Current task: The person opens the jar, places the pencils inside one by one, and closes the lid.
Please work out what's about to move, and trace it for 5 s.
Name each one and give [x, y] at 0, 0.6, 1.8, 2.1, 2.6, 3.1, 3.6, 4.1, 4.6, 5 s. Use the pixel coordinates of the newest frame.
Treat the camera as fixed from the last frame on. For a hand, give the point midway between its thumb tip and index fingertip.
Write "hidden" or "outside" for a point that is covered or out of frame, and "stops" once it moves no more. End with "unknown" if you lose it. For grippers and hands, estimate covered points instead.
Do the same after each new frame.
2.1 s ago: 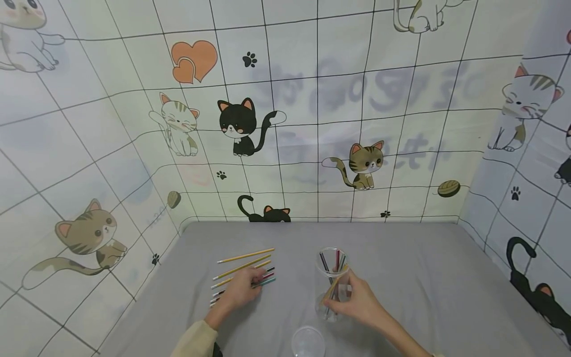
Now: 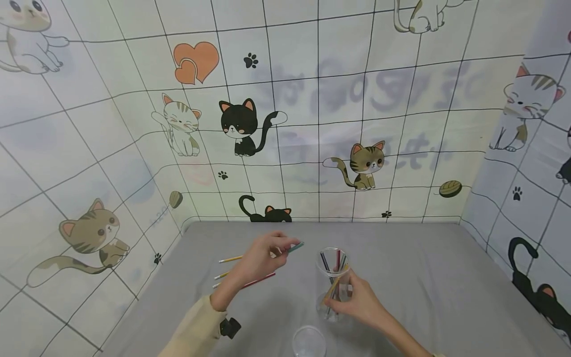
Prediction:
teal pencil: [277, 257] [297, 244] [349, 237] [348, 243] [344, 254] [341, 261] [339, 267] [338, 273] [337, 277] [335, 283]
left hand: [297, 252] [315, 235] [366, 229] [364, 232] [360, 240] [356, 247] [354, 254] [355, 263] stops

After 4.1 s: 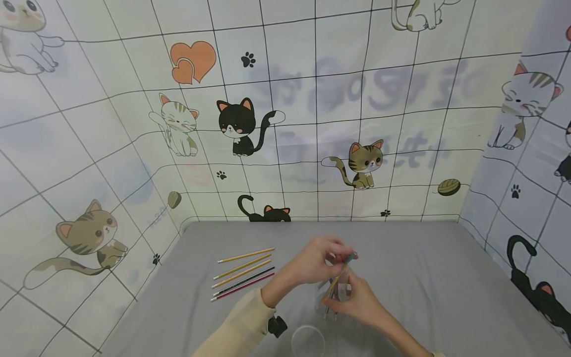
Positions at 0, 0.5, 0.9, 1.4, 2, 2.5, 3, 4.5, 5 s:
teal pencil: [336, 273] [336, 277] [334, 283] [332, 286] stops
left hand: [354, 262] [353, 266] [353, 265] [350, 265] [326, 241] [300, 251] [280, 261] [266, 271] [267, 272]

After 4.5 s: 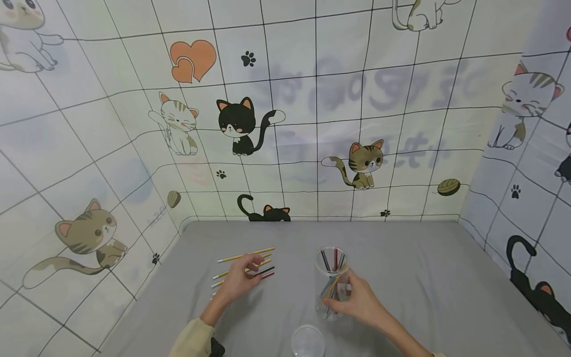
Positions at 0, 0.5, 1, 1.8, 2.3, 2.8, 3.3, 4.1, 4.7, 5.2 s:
red pencil: [243, 287] [243, 287] [243, 287] [243, 287] [244, 289] [244, 282] [254, 262] [295, 237] [341, 229] [341, 231]
left hand: [266, 271] [267, 272] [265, 273] [268, 276] [270, 276] [269, 273] [272, 257] [313, 224] [357, 217] [357, 218]

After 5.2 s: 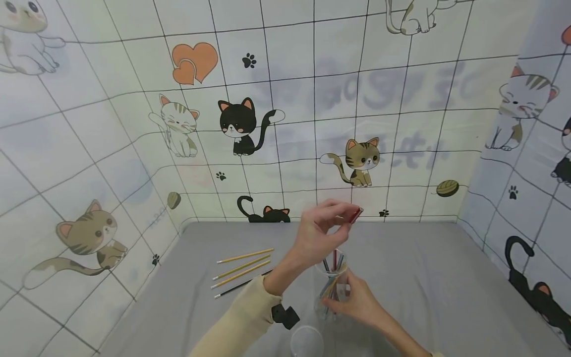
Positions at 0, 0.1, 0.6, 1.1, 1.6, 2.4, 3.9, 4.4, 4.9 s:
red pencil: [342, 231] [342, 235] [342, 258] [338, 266] [336, 276] [328, 287] stops
left hand: [357, 219] [357, 223] [358, 247] [355, 254] [354, 259] [323, 239] [266, 259] stops

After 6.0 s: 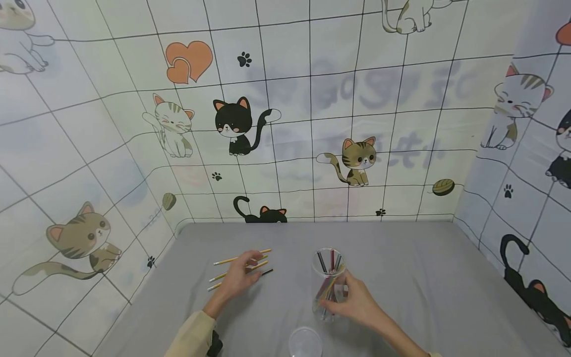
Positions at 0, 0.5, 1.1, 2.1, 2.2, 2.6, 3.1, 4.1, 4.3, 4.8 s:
black pencil: [243, 284] [243, 284] [243, 283] [253, 267] [256, 263] [270, 253] [292, 242] [337, 228] [341, 228] [336, 242]
left hand: [265, 266] [264, 269] [263, 271] [273, 258] [276, 255] [288, 244] [309, 234] [349, 218] [353, 217] [348, 228]

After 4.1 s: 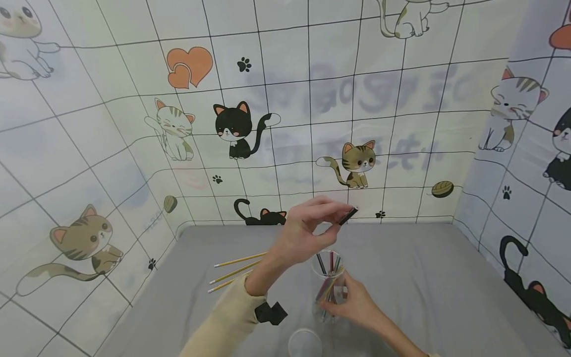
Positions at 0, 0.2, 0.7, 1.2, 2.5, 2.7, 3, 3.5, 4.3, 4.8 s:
black pencil: [335, 230] [338, 229] [334, 244] [332, 260] [328, 278] [328, 280] [328, 283] [325, 285] stops
left hand: [347, 220] [350, 219] [346, 230] [343, 245] [345, 255] [346, 259] [345, 260] [340, 262] [332, 251] [297, 247]

